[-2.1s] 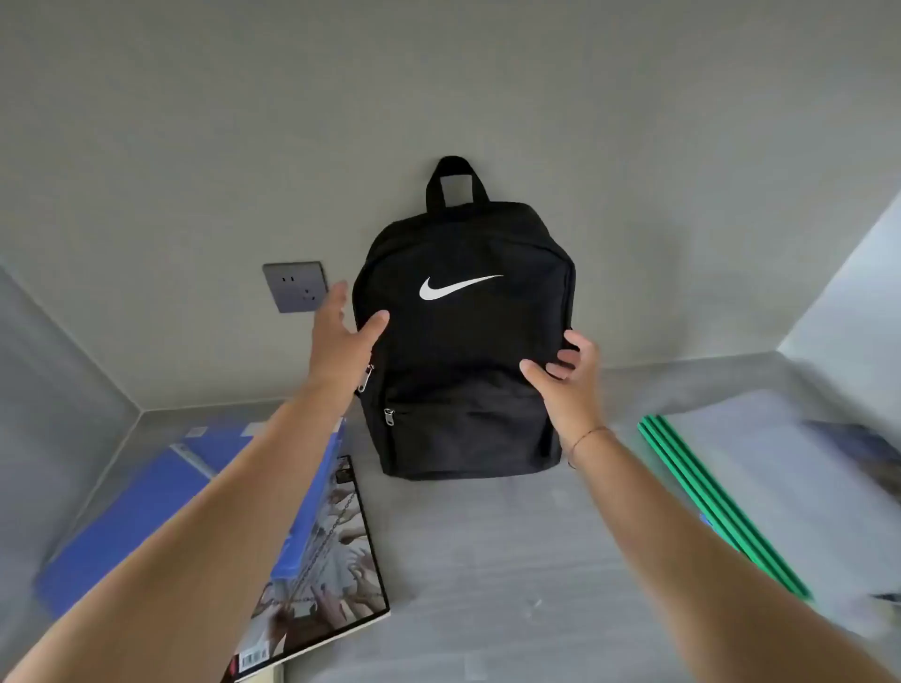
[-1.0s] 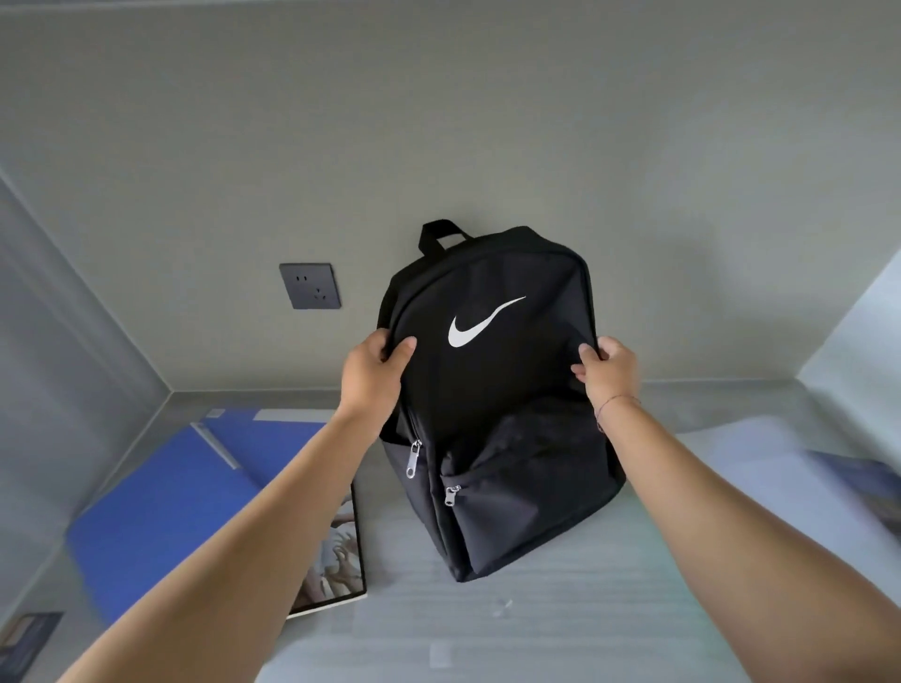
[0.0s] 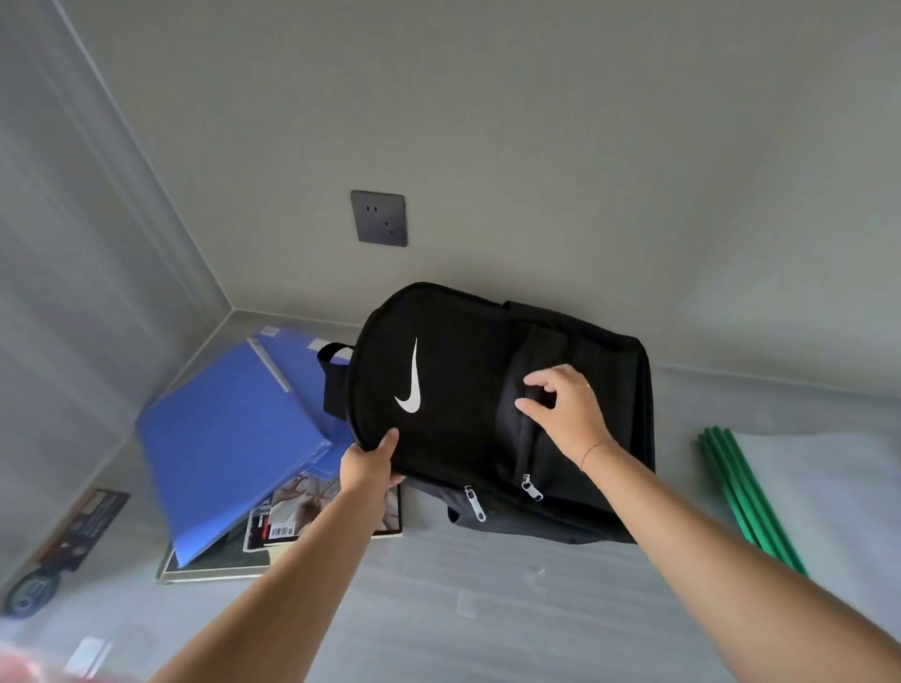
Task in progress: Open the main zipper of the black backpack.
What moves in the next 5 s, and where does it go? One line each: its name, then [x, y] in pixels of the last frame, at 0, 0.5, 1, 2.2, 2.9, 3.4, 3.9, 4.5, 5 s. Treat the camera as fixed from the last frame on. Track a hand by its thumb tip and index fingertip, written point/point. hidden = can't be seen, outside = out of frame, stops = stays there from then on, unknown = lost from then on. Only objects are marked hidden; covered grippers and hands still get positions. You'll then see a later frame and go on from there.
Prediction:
black Nike backpack: [496, 411] [499, 403] [496, 405] [493, 411] [499, 412] [499, 410] [503, 417] [566, 425] [592, 452]
left hand: [396, 428]/[386, 440] [526, 495]/[511, 472] [519, 455]/[511, 456] [520, 395]/[518, 400] [483, 520]/[472, 508] [460, 535]/[469, 522] [456, 476]/[466, 472] [431, 461]/[442, 460] [531, 502]/[543, 504]
right hand: [519, 404]/[523, 386] [525, 513]/[540, 497] [535, 475]/[545, 498] [564, 330]/[563, 334] [489, 547]/[498, 508] [494, 539]/[511, 508] [489, 499]/[499, 491] [628, 512]/[620, 493] [515, 529]/[532, 521]

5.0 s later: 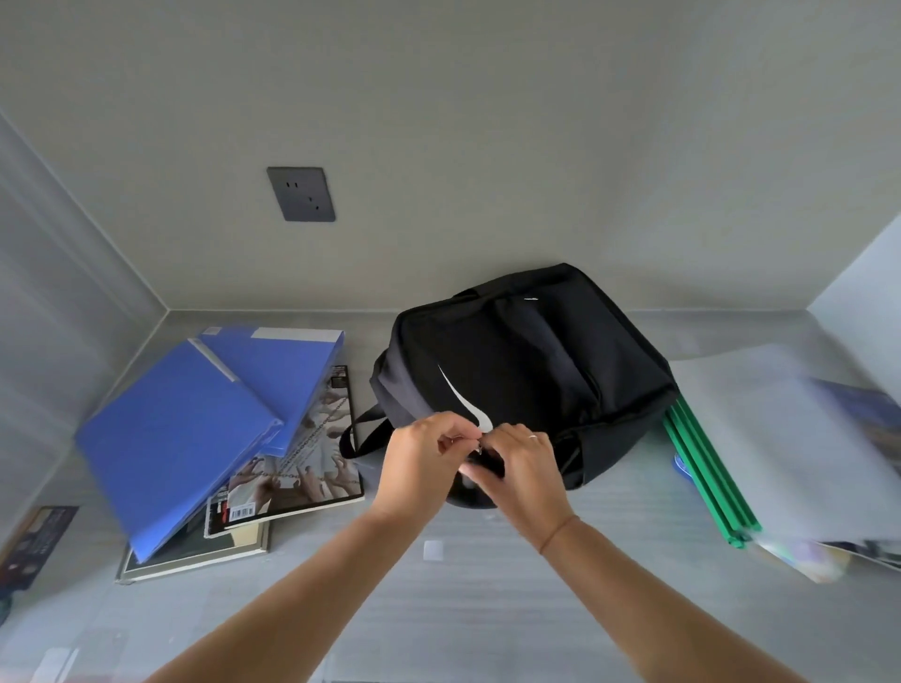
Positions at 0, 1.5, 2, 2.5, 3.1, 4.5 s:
black Nike backpack: [521, 383] [503, 412] [500, 420] [494, 423] [507, 428] [484, 433]
left hand: [469, 437]/[479, 436] [396, 402]/[406, 402] [438, 403]/[430, 371] [510, 525]/[512, 490] [443, 302]/[436, 326] [444, 444]/[423, 409]
right hand: [459, 465]/[476, 456] [495, 467]/[512, 477] [495, 473]/[486, 471] [556, 503]/[546, 486] [592, 360]/[599, 364] [514, 548]/[519, 527]

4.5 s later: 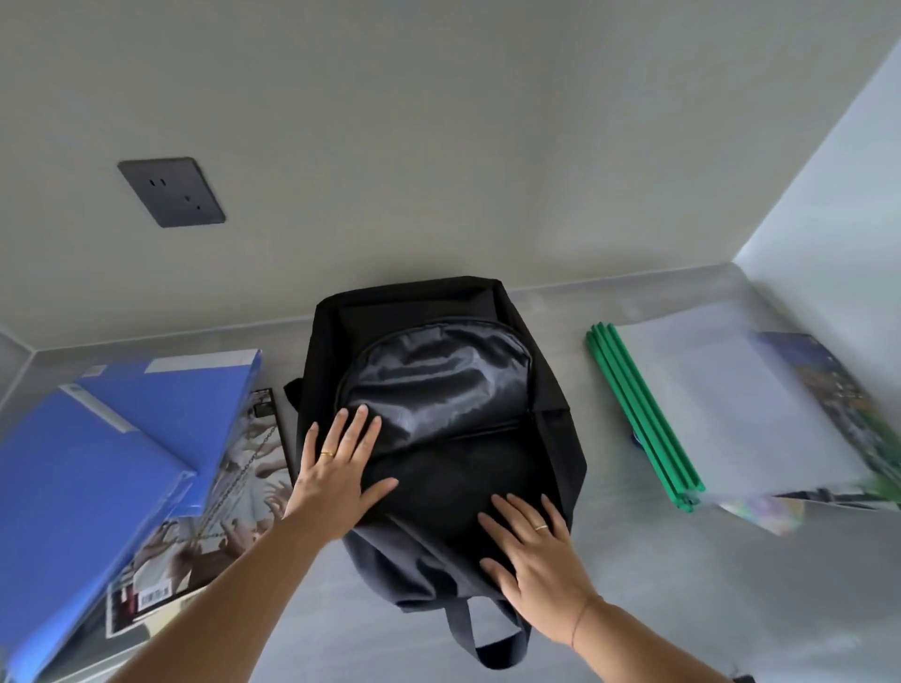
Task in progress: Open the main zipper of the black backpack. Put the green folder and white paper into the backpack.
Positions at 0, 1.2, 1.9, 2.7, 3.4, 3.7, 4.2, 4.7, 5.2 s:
black Nike backpack: [436, 444] [434, 411] [434, 411] [424, 416] [441, 409] [441, 413] [446, 417] [456, 417] [453, 429]
stack of green-spined translucent folders: [711, 408] [707, 404] [673, 403] [565, 598] [517, 612] [523, 608] [518, 590] [486, 565] [485, 564]
left hand: [393, 467]/[365, 428] [687, 423]/[637, 434] [626, 446]/[589, 412] [416, 448]/[413, 382] [425, 395]/[425, 380] [435, 401]/[426, 397] [440, 420]/[429, 410] [449, 420]/[437, 414] [452, 420]/[439, 415]
right hand: [485, 569]/[487, 540] [779, 435]/[791, 434] [718, 421]/[706, 424] [630, 606]/[614, 585] [560, 581]/[554, 577] [571, 574]/[568, 582] [581, 530]/[568, 543] [548, 512]/[558, 534] [521, 631]/[510, 628]

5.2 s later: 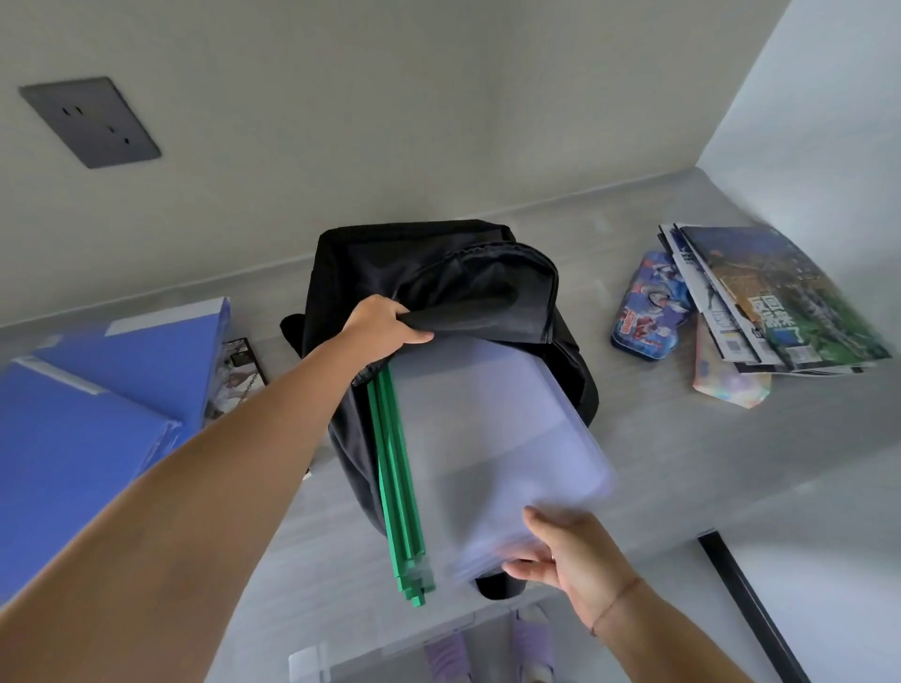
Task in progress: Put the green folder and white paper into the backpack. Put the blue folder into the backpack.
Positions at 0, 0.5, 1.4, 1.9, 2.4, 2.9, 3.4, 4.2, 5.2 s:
black Nike backpack: [436, 345] [437, 363] [423, 346] stops
stack of green-spined translucent folders: [481, 458] [456, 395] [371, 431] stops
blue plastic folder: [68, 458] [68, 458] [68, 458] [68, 458] [68, 458] [68, 458] [88, 470] [133, 428] [144, 408]
blue plastic folder: [152, 360] [152, 360] [152, 360] [152, 360] [152, 360] [152, 360] [152, 356] [159, 365] [136, 456]
left hand: [434, 336]/[420, 334] [432, 324]/[418, 320] [574, 280]/[569, 282] [706, 320]/[709, 328] [582, 267]/[587, 264] [218, 364]/[227, 349] [12, 531]/outside [42, 517]/[18, 513] outside
right hand: [522, 512]/[510, 512] [470, 404]/[470, 410] [701, 333]/[691, 339] [804, 347]/[803, 364] [597, 284]/[602, 280] [289, 373]/[280, 367] [148, 411]/[185, 374] [148, 350]/[194, 365] [188, 405]/[193, 407]

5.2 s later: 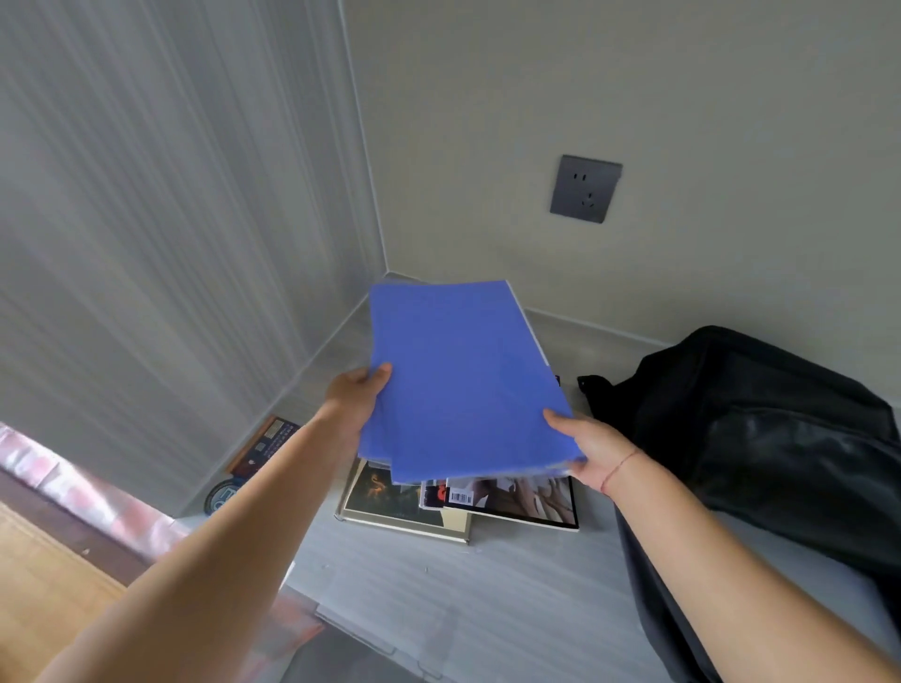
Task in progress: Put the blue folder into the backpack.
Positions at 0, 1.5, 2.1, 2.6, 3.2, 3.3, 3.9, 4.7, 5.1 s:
black Nike backpack: [760, 493] [760, 493] [760, 493] [760, 493] [760, 493] [760, 493] [760, 493] [816, 518] [804, 498]
blue plastic folder: [465, 383] [465, 383] [512, 458] [486, 459] [488, 360] [494, 365] [614, 460] outside outside
blue plastic folder: [472, 423] [527, 474] [521, 453] [492, 453] [494, 336] [498, 355] [631, 462] outside outside
left hand: [391, 364]/[394, 376] [386, 429]/[390, 420] [458, 435]/[445, 431] [445, 439]/[428, 443] [432, 396]/[420, 370] [436, 413]/[426, 383] [549, 454]/[555, 447] [712, 503]/[757, 452] [748, 488]/[753, 479]
right hand: [538, 414]/[530, 414] [586, 382]/[571, 379] [547, 452]/[596, 447] [533, 467]/[546, 456] [535, 400]/[537, 372] [536, 415]/[538, 383] [698, 460]/[685, 429] outside outside

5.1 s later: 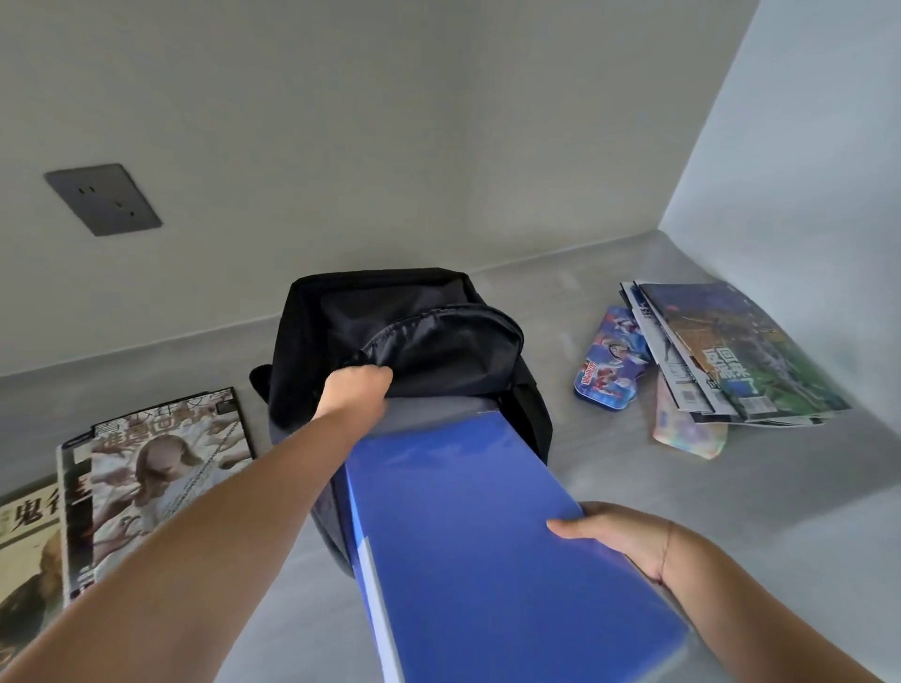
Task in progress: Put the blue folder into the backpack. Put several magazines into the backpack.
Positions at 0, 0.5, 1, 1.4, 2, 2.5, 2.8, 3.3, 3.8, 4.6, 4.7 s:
black Nike backpack: [401, 380] [405, 374] [407, 381] [407, 375] [407, 379] [417, 420] [414, 423] [394, 427] [345, 401] stops
blue plastic folder: [493, 560] [488, 525] [489, 536] [456, 506] [448, 499] [429, 450] [424, 438] [416, 444] stops
blue plastic folder: [493, 560] [485, 525] [483, 535] [451, 506] [444, 498] [424, 450] [418, 439] [419, 444] hidden hidden hidden
left hand: [376, 395]/[379, 385] [382, 378]/[378, 378] [350, 394]/[374, 380] [360, 394]/[385, 374] [406, 382]/[398, 383] [408, 383]/[396, 372] [406, 382]/[394, 370] [473, 366]/[454, 308] [666, 362]/[654, 380] [715, 343]/[657, 366] [718, 338]/[671, 356]
right hand: [548, 527]/[532, 531] [529, 485]/[524, 491] [533, 494]/[526, 503] [492, 445]/[497, 454] [511, 540]/[504, 527] [446, 478]/[445, 482] [434, 456]/[436, 456] [494, 431]/[485, 433] [754, 362]/[758, 352] [777, 361]/[791, 348] [767, 361]/[781, 349]

